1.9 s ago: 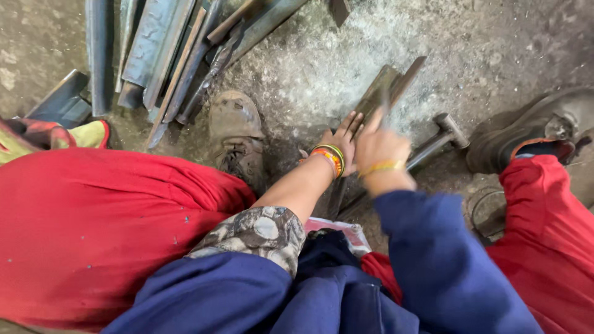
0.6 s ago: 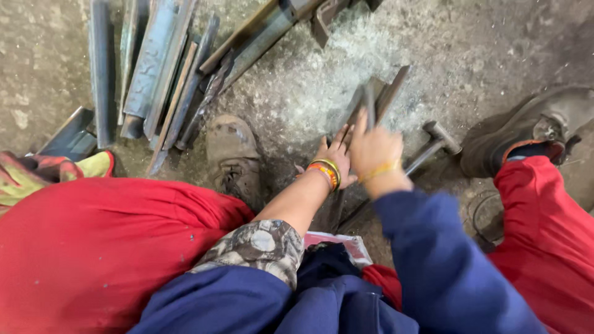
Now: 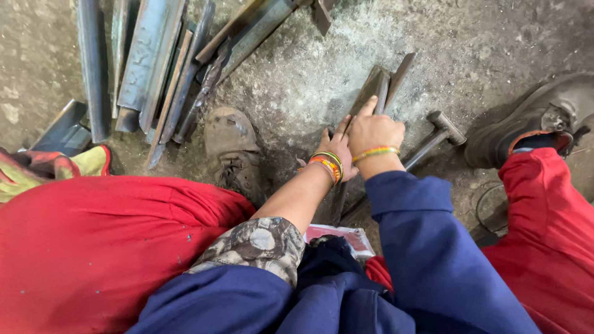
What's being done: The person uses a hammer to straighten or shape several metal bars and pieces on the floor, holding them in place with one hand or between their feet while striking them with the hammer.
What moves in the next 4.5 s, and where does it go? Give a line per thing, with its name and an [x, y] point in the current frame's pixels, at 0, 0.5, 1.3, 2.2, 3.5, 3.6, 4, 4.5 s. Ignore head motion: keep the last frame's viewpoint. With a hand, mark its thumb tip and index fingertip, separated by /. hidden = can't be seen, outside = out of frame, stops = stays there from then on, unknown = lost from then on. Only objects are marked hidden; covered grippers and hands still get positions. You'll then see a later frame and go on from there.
steel chisel: [382, 95] [370, 117] [376, 139] [365, 129] [328, 92] [329, 118] [328, 114] [328, 103]
short rusty angle iron: [379, 97] [376, 102] [387, 145] [373, 134] [301, 98] [299, 95] [303, 98] [313, 106]
left hand: [356, 173]/[357, 135] [359, 170]/[360, 130] [356, 165]/[353, 156] [350, 155]/[341, 155] [316, 169]/[330, 137] [319, 168]/[331, 135] [322, 173]/[330, 138] [325, 166]/[330, 128]
right hand: [362, 121]/[380, 96] [354, 137]/[369, 111] [382, 156]/[390, 144] [366, 147]/[373, 133] [327, 131]/[330, 98] [320, 148]/[327, 116] [319, 144]/[330, 110] [327, 131]/[339, 105]

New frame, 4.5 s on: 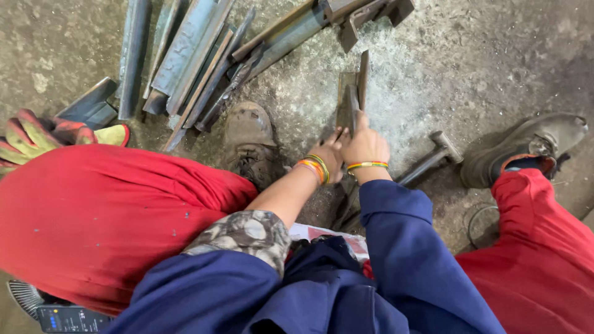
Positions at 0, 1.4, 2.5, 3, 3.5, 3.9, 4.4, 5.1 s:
steel chisel: [354, 109] [303, 85] [278, 107] [383, 154] [383, 133] [371, 118] [380, 111] [386, 104]
metal-handled hammer: [418, 172] [418, 172] [436, 184] [512, 219] [441, 184] [449, 180] [490, 203] [463, 197]
short rusty angle iron: [352, 97] [401, 140] [364, 113] stops
left hand: [341, 169]/[351, 134] [314, 86]/[303, 72] [301, 95]/[291, 92] [376, 156]/[389, 146] [389, 141]/[402, 130] [386, 136]/[400, 121] [393, 124]/[407, 109] [400, 117]/[411, 105]
right hand: [349, 134]/[363, 113] [418, 144]/[410, 132] [440, 175]/[436, 180] [481, 216]/[487, 216] [436, 181]/[433, 187] [445, 180]/[440, 184] [472, 198]/[490, 199] [431, 193]/[429, 201]

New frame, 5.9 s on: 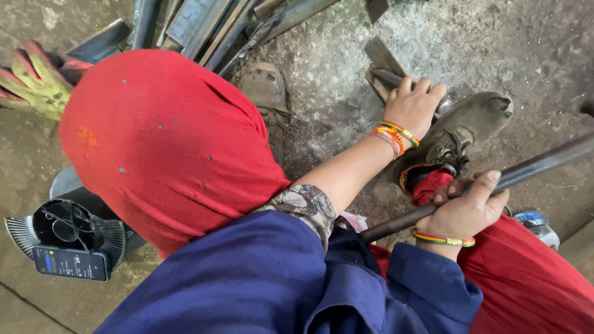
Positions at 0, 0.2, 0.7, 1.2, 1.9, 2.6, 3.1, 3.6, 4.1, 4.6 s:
steel chisel: [408, 89] [409, 85] [411, 80] [416, 92] [416, 88] [403, 84] [411, 94] [417, 89] [414, 88] [416, 100]
metal-handled hammer: [506, 178] [502, 178] [503, 176] [500, 177] [453, 157] [510, 194] [503, 204] [503, 197] [492, 189] [501, 202]
left hand: [429, 102]/[439, 92] [434, 96]/[441, 87] [438, 85]/[445, 80] [448, 100]/[454, 95] [444, 95]/[446, 89] [432, 96]/[436, 89] [446, 120]/[438, 99] [454, 107]/[445, 90] [446, 102]/[442, 87] [450, 118]/[446, 96]
right hand: [498, 172]/[482, 180] [498, 175]/[482, 182] [494, 176]/[479, 184] [495, 177]/[480, 183] [452, 162]/[442, 169] [525, 185]/[498, 187] [534, 194]/[507, 193] [522, 190]/[498, 193] [481, 175]/[463, 182] [541, 195]/[511, 193]

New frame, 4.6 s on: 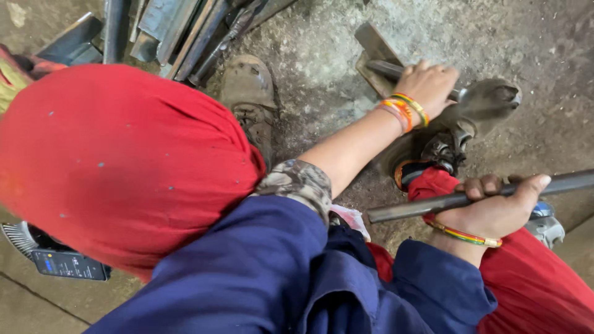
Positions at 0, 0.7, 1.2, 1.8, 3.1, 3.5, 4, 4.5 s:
steel chisel: [414, 80] [388, 61] [408, 73] [414, 75] [409, 73] [419, 85] [411, 84] [411, 74]
metal-handled hammer: [506, 191] [485, 160] [506, 193] [501, 179] [459, 161] [498, 166] [503, 170] [501, 172]
left hand: [452, 98]/[448, 74] [430, 82]/[423, 62] [446, 97]/[440, 76] [454, 94]/[445, 74] [437, 91]/[437, 71] [444, 91]/[452, 84] [436, 92]/[445, 85] [437, 89]/[446, 78]
right hand: [550, 183]/[517, 181] [484, 155]/[461, 164] [547, 181]/[516, 180] [537, 167]/[505, 170] [467, 154]/[450, 167] [513, 157]/[490, 162] [521, 165]/[496, 171] [516, 166]/[493, 173]

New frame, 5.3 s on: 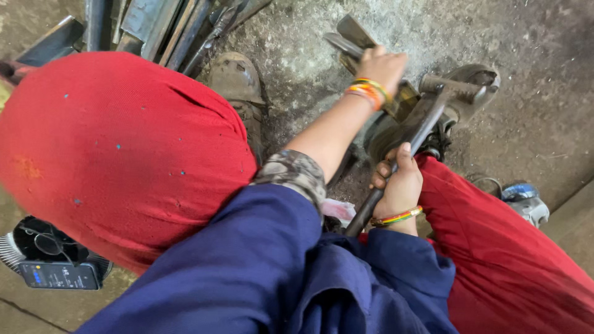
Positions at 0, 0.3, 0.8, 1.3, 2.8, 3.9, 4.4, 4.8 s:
steel chisel: [364, 58] [393, 81] [389, 74] [386, 68] [395, 71] [402, 91] [391, 86] [392, 66]
metal-handled hammer: [418, 139] [486, 178] [490, 176] [422, 142] [449, 149] [485, 163] [487, 157] [482, 154]
left hand: [398, 73]/[408, 63] [416, 97]/[427, 84] [415, 93]/[426, 83] [416, 83]/[427, 74] [422, 87]/[433, 75] [424, 105]/[437, 92] [412, 109]/[427, 90] [424, 86]/[431, 69]
right hand: [421, 146]/[405, 157] [522, 165]/[493, 166] [525, 168]/[495, 169] [418, 145]/[405, 154] [442, 148]/[424, 158] [500, 157]/[476, 163] [489, 152]/[465, 161] [481, 153]/[459, 162]

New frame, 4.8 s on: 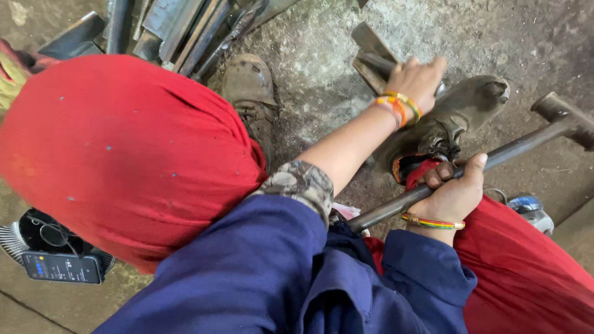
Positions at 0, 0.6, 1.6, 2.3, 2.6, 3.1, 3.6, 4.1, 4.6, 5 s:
steel chisel: [399, 72] [402, 69] [396, 69] [403, 74] [408, 70] [390, 64] [390, 68] [290, 54] [310, 56] [294, 46]
metal-handled hammer: [487, 160] [489, 173] [434, 149] [470, 155] [487, 172] [467, 151] [414, 148] [329, 132] [330, 139] [330, 139]
left hand: [430, 93]/[437, 76] [434, 76]/[437, 61] [426, 76]/[435, 67] [438, 89]/[432, 72] [447, 81]/[440, 67] [434, 79]/[426, 64] [412, 65]/[400, 68] [304, 40]/[297, 53] [326, 47]/[313, 58] [310, 40]/[297, 51]
right hand: [487, 159]/[465, 167] [502, 165]/[481, 171] [446, 143]/[431, 153] [471, 149]/[450, 158] [505, 163]/[480, 169] [463, 148]/[444, 158] [406, 142]/[397, 150] [331, 154]/[341, 135] [367, 130]/[377, 116] [378, 119]/[393, 95]

